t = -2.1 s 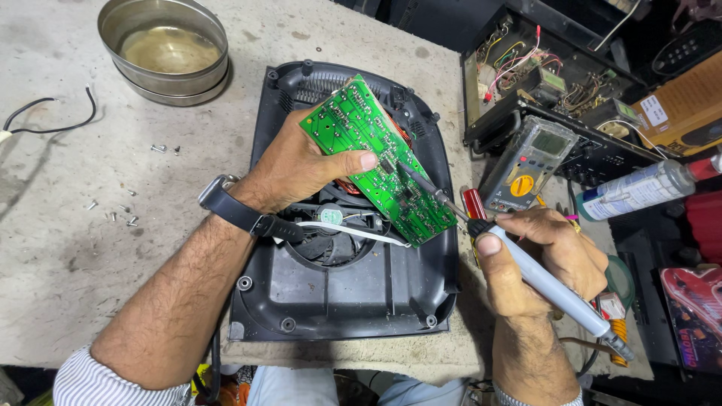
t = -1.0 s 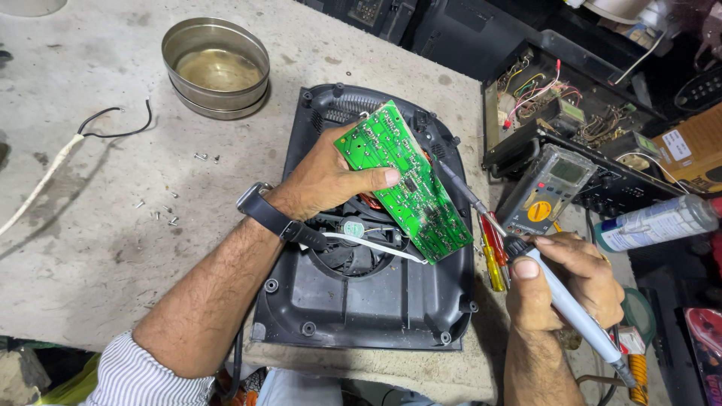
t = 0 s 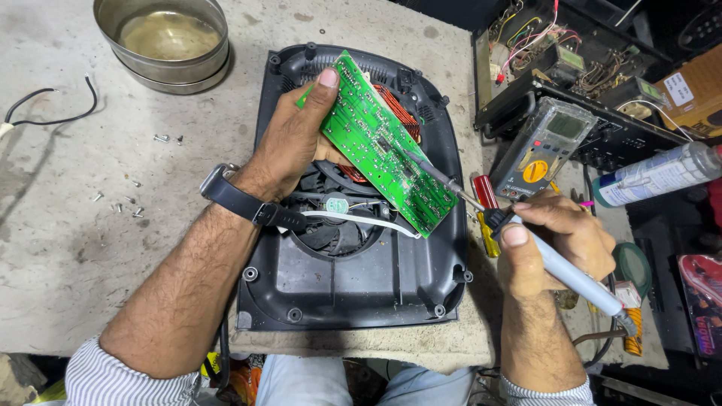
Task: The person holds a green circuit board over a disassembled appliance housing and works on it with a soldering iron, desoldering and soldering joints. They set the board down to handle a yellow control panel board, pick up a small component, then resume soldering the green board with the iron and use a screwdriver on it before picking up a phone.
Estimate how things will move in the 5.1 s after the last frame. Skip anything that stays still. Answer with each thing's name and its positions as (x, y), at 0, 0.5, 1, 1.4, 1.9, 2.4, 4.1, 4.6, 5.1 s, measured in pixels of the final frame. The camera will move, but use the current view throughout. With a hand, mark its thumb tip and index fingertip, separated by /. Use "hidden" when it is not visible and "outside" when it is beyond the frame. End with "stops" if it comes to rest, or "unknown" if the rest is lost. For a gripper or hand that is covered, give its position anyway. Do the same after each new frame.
green and yellow circuit board: (379, 143) (376, 149) (379, 154) (378, 154) (380, 156) (381, 154) hidden (396, 198) (442, 189)
grey-blue soldering iron: (528, 242) (493, 254) (497, 259) (494, 257) (486, 255) (536, 251) outside outside (595, 403)
left hand: (327, 73)/(363, 96) (326, 78)/(344, 86) (331, 86)/(342, 87) (331, 87)/(339, 87) (331, 90)/(335, 79) (336, 92)/(343, 78) unknown
right hand: (517, 224)/(531, 209) (468, 237)/(494, 225) (476, 240)/(500, 231) (471, 239)/(497, 230) (464, 235)/(489, 229) (524, 230)/(543, 219) outside outside (624, 396)/(602, 388)

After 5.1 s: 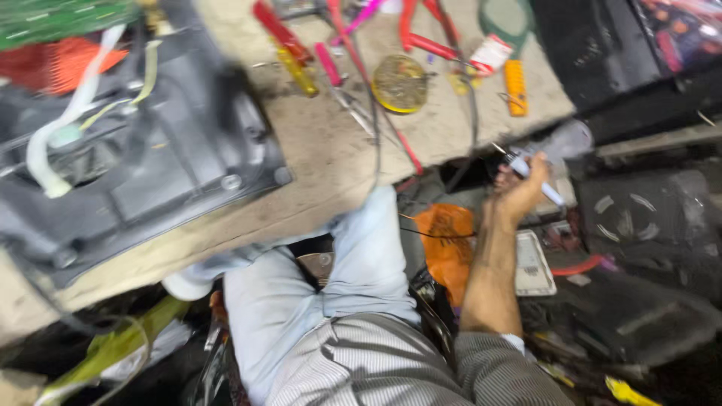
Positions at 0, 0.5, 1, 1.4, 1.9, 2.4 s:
green and yellow circuit board: (45, 17) (196, 223) (189, 203) (203, 202) (221, 180) (226, 183)
grey-blue soldering iron: (527, 173) (496, 175) stops
left hand: (35, 77)/outside (52, 326)/(32, 327) (104, 310)/(60, 306) (93, 296)/(12, 201) (99, 270)/(34, 178) (55, 292)/outside
right hand: (548, 151)/(530, 156) (452, 179)/(448, 186) (59, 126)/(48, 102) outside (196, 7)/outside (212, 5)/outside

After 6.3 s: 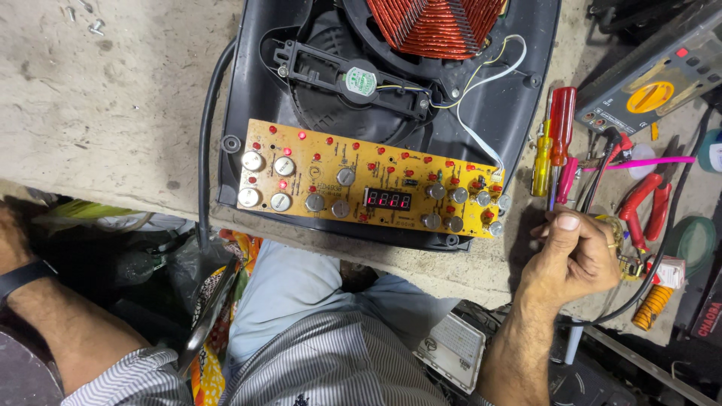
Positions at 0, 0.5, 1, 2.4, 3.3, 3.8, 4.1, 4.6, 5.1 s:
green and yellow circuit board: (371, 184) (371, 184) (371, 184) (377, 179) (670, 121) (420, 144) (411, 145) (419, 161) (385, 164)
right hand: (568, 214)/(555, 216) (565, 211)/(552, 216) (597, 180)/(596, 175) (521, 31)/(524, 24) (708, 130)/(718, 124) (547, 209)/(529, 192) (515, 218)/(505, 201) (509, 220)/(504, 204) (513, 223)/(510, 206)

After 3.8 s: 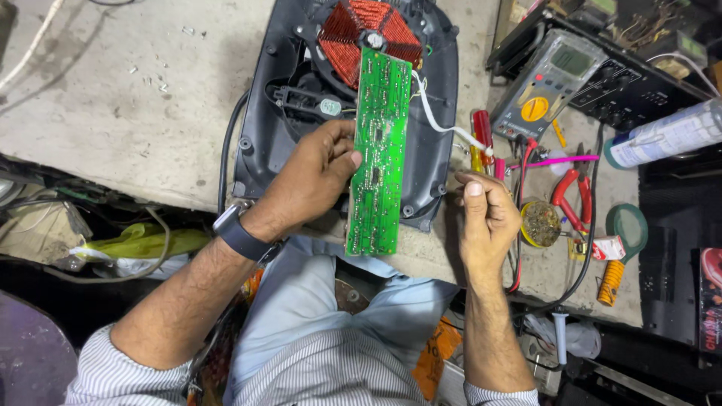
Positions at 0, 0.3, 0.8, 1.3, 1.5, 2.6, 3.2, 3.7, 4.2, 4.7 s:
green and yellow circuit board: (379, 152) (374, 156) (379, 163) (353, 161) (348, 153) stops
small electronic component with wire leads: hidden hidden hidden hidden hidden hidden (575, 231) (572, 236) (570, 241) (564, 246)
left hand: (362, 154)/(372, 134) (355, 160)/(359, 138) (357, 165)/(345, 125) (336, 166)/(321, 125) (317, 154)/(301, 109) (309, 137)/(299, 100) (239, 150)/(239, 146) (216, 176)/(209, 170) unknown
right hand: (474, 184)/(463, 178) (455, 196)/(449, 189) (454, 202)/(451, 194) (458, 205)/(455, 195) (462, 208)/(459, 197) (466, 204)/(459, 197) (507, 243)/(517, 240) (520, 203)/(526, 200) (583, 245)/(591, 240) (578, 245)/(577, 243)

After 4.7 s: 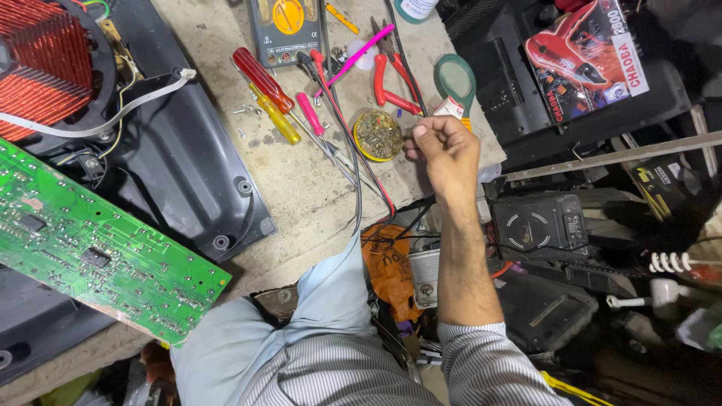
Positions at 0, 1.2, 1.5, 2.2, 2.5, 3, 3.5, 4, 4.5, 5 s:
small electronic component with wire leads: (406, 138) (372, 192) (376, 193) (367, 193) (361, 194) (366, 184) (397, 168) (424, 148) (414, 148) (394, 143)
left hand: (124, 335)/(83, 336) (371, 196)/(363, 199) (371, 204)/(358, 205) (359, 187)/(352, 199) (348, 186)/(348, 195) (346, 182)/(345, 188) (359, 189)/(356, 194) (360, 193)/(356, 195) (359, 195)/(353, 196) (361, 194)/(352, 190)
right hand: (417, 127)/(416, 125) (371, 198)/(374, 191) (380, 202)/(375, 200) (369, 198)/(372, 194) (360, 197)/(366, 192) (372, 186)/(375, 179) (406, 166)/(407, 165) (426, 154)/(426, 146) (421, 150)/(416, 145) (406, 146)/(399, 142)

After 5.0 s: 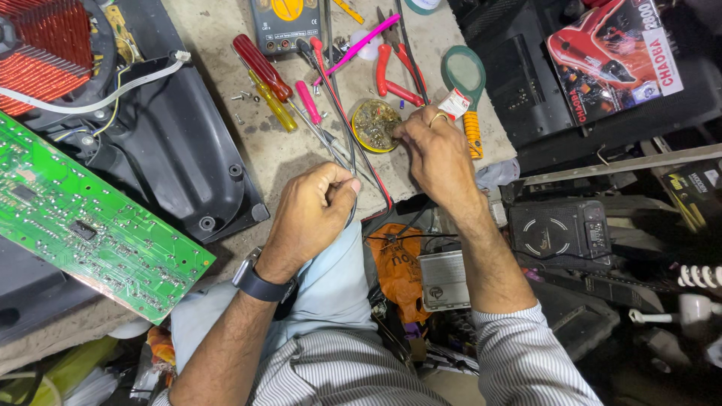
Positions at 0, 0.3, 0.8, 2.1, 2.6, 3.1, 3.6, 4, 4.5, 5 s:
green and yellow circuit board: (56, 211) (56, 211) (56, 211) (56, 211) (56, 211) (56, 211) (56, 211) (47, 199) (84, 180) (77, 177)
small electronic component with wire leads: (393, 133) (389, 136) (382, 178) (403, 106) (393, 112) (396, 112) (424, 83) (254, 123) (149, 215) (162, 210)
left hand: (356, 184)/(348, 181) (356, 185)/(349, 180) (374, 175)/(379, 176) (388, 157)/(354, 91) (388, 157)/(354, 90) (387, 159)/(354, 92) (390, 203)/(374, 153) outside (40, 220)/outside (48, 221)/outside
right hand: (407, 138)/(399, 133) (406, 142)/(395, 135) (378, 195)/(390, 171) (411, 108)/(415, 96) (403, 109)/(404, 104) (405, 110)/(406, 106) (425, 81)/(437, 78) (260, 125)/(267, 112) (162, 212)/(165, 196) (178, 206)/(184, 190)

